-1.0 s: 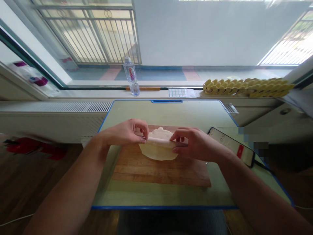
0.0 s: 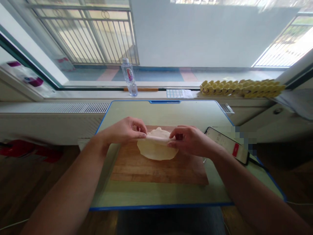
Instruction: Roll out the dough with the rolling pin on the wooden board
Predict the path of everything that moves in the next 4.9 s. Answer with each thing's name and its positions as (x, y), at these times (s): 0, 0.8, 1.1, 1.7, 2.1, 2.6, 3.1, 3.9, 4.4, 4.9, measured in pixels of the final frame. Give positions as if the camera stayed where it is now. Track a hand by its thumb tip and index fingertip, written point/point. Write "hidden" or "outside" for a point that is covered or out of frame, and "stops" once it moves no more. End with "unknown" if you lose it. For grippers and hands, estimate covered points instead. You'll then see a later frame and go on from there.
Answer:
wooden rolling pin: (160, 140) (160, 146) (160, 145) (158, 149) (158, 150) (158, 150) (157, 151) (156, 148) (156, 153) (156, 153)
left hand: (149, 137)/(148, 137) (149, 144)/(147, 143) (150, 144)/(147, 144) (150, 149)/(147, 147) (150, 153)/(146, 149) (150, 152)/(145, 148) (150, 154)/(146, 150) (152, 148)/(146, 148) (152, 152)/(148, 152) (152, 153)/(147, 152)
right hand: (170, 143)/(172, 141) (171, 148)/(173, 147) (171, 148)/(170, 146) (171, 151)/(170, 149) (170, 155)/(170, 150) (170, 154)/(171, 150) (170, 156)/(170, 152) (169, 150)/(173, 151) (167, 156)/(166, 152) (165, 158)/(167, 153)

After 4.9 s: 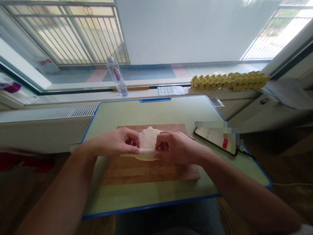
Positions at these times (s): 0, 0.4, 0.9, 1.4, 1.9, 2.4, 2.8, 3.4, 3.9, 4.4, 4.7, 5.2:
wooden rolling pin: (147, 153) (147, 152) (147, 156) (147, 152) (147, 159) (147, 155) (147, 161) (149, 147) (155, 135) (156, 139) (153, 157) (162, 163)
left hand: (142, 154)/(137, 153) (144, 153)/(139, 152) (140, 162)/(135, 156) (146, 153)/(140, 152) (143, 161)/(142, 157) (144, 153)/(144, 152) (143, 164)/(141, 157) (146, 142)/(140, 143) (149, 133)/(151, 124) (148, 138)/(149, 129) (141, 145)/(140, 136) (155, 181)/(149, 157)
right hand: (157, 157)/(158, 152) (155, 154)/(158, 150) (155, 163)/(157, 155) (155, 152)/(156, 152) (156, 164)/(156, 160) (154, 156)/(154, 153) (155, 165)/(155, 160) (155, 146)/(160, 147) (155, 140)/(157, 130) (164, 141)/(168, 139) (163, 167)/(166, 156) (187, 166)/(184, 152)

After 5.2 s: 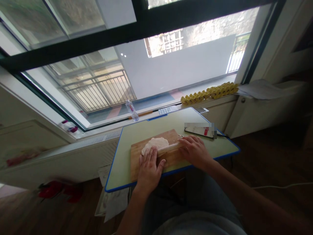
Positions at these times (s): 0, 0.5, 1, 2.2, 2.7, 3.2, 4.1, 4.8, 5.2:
wooden rolling pin: (165, 149) (165, 146) (163, 139) (171, 145) (172, 148) (173, 150) (169, 141) (168, 136) (169, 135)
left hand: (162, 159)/(157, 148) (164, 150)/(156, 140) (158, 135)/(156, 132) (165, 154)/(163, 144) (166, 161)/(164, 148) (169, 166)/(166, 152) (165, 138)/(163, 134) (166, 130)/(165, 127) (167, 129)/(166, 125)
right hand: (181, 148)/(178, 141) (170, 141)/(172, 134) (165, 131)/(167, 131) (176, 146)/(175, 138) (180, 153)/(178, 142) (180, 158)/(179, 145) (171, 138)/(174, 133) (171, 133)/(173, 131) (172, 135)/(173, 135)

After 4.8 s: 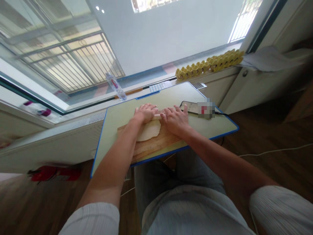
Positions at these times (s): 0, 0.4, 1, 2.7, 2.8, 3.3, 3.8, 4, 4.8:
wooden rolling pin: (159, 117) (161, 116) (161, 123) (154, 121) (153, 121) (153, 115) (153, 118) (154, 120) (149, 127)
left hand: (157, 109)/(156, 106) (158, 108)/(158, 105) (155, 114)/(155, 110) (148, 120)/(144, 116) (148, 117)/(144, 115) (147, 111)/(147, 109) (147, 115)/(146, 112) (149, 121)/(146, 115) (146, 133)/(140, 124)
right hand: (162, 113)/(164, 111) (163, 115)/(165, 115) (163, 133)/(162, 120) (151, 121)/(156, 113) (150, 118)/(156, 112) (150, 110)/(155, 107) (151, 113)/(155, 110) (152, 120)/(156, 111) (147, 121)/(148, 113)

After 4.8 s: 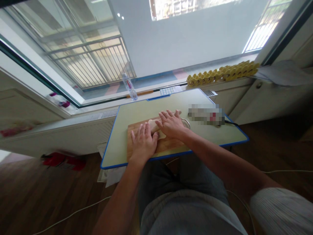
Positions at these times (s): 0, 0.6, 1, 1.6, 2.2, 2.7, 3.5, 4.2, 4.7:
wooden rolling pin: (158, 127) (155, 121) (155, 118) (157, 117) (155, 121) (163, 110) (161, 111) stops
left hand: (156, 133)/(150, 123) (146, 119)/(145, 117) (143, 116)/(144, 115) (145, 117)/(145, 116) (150, 127)/(150, 121) (149, 114)/(147, 115) (149, 120)/(151, 121) (151, 121)/(151, 122) (153, 117)/(151, 121)
right hand: (157, 121)/(159, 114) (149, 115)/(151, 115) (146, 110)/(149, 111) (145, 112)/(149, 112) (159, 124)/(158, 122) (164, 113)/(165, 113) (160, 114)/(158, 114) (161, 115)/(157, 114) (158, 124)/(157, 123)

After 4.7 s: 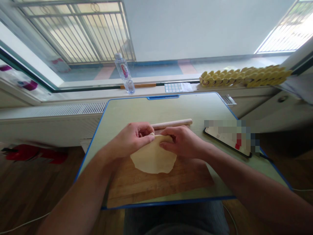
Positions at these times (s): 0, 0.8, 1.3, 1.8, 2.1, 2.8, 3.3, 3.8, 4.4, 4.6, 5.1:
wooden rolling pin: (167, 125) (167, 125) (167, 125) (167, 125) (167, 125) (162, 125) (161, 127) (162, 134) (173, 143) (175, 155) (174, 158)
flat sheet of dough: (154, 153) (159, 138) (159, 129) (164, 154) stops
left hand: (157, 138)/(153, 140) (155, 138)/(154, 137) (148, 128)/(147, 126) (155, 141)/(154, 139) (148, 126)/(148, 122) (149, 129)/(148, 127) (150, 130)/(147, 129) (152, 132)/(148, 130) (152, 149)/(153, 141) (158, 165)/(157, 148) (164, 168)/(156, 146)
right hand: (163, 144)/(161, 141) (164, 132)/(163, 130) (170, 133)/(168, 131) (169, 140)/(170, 138) (168, 153)/(161, 152) (173, 125)/(169, 120) (171, 128)/(169, 122) (173, 128)/(175, 128) (188, 146)/(188, 138) (192, 159)/(191, 144) (185, 165)/(190, 142)

